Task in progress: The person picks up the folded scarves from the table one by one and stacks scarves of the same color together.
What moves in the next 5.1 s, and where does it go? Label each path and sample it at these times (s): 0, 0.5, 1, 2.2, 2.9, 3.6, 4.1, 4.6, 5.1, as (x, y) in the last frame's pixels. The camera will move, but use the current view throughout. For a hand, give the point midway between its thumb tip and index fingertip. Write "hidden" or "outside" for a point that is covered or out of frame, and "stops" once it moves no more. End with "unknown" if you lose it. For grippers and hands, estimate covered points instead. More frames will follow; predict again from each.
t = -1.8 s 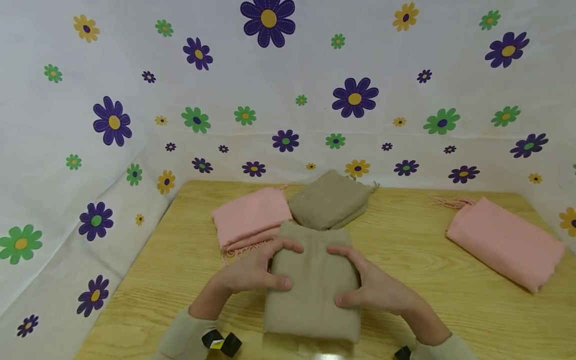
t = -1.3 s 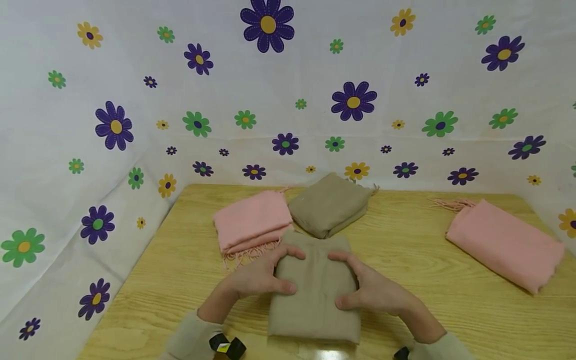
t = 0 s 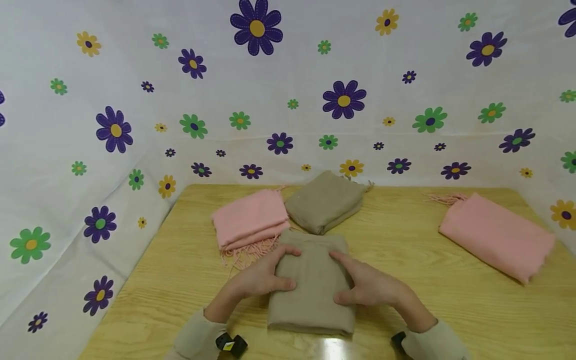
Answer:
right hand: (319, 266) (325, 269) (328, 264) (323, 272) (318, 277) unknown

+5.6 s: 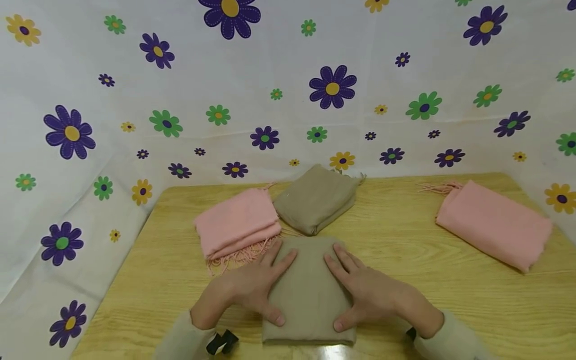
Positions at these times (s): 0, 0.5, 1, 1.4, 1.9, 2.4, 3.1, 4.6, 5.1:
left hand: (282, 276) (280, 229) (287, 195) (297, 202) stops
right hand: (316, 279) (323, 235) (324, 199) (317, 193) stops

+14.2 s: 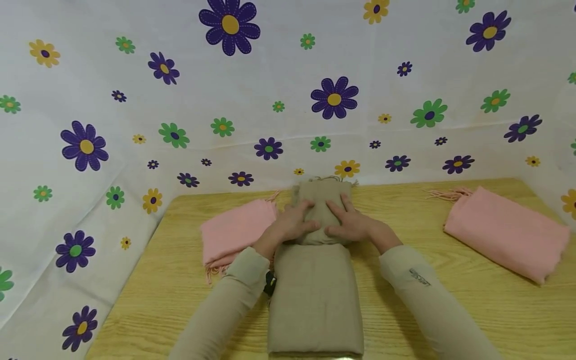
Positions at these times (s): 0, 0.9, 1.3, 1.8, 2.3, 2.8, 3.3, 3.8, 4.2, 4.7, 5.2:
right hand: (316, 212) (321, 204) (320, 203) (316, 202) (313, 205) (315, 205) (314, 200) (311, 200) (312, 204) (311, 204) (310, 210)

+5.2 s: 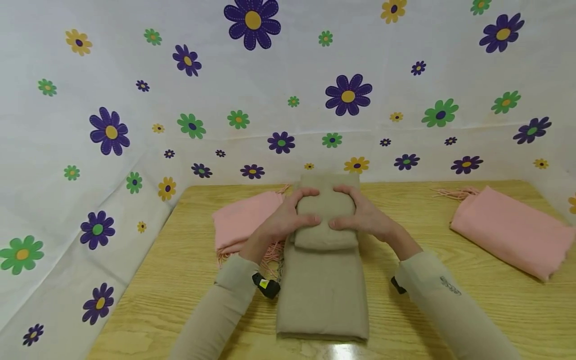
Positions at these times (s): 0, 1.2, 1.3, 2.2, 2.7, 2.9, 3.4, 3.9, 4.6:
folded beige scarf: (328, 212) (324, 225) (324, 226) (325, 235) (324, 238) (327, 240) (326, 246) (327, 251) (327, 255)
left hand: (310, 203) (305, 215) (305, 216) (302, 217) (302, 220) (304, 224) stops
right hand: (321, 203) (320, 216) (321, 217) (326, 222) (326, 219) (330, 218) (329, 220) (329, 225) (328, 229)

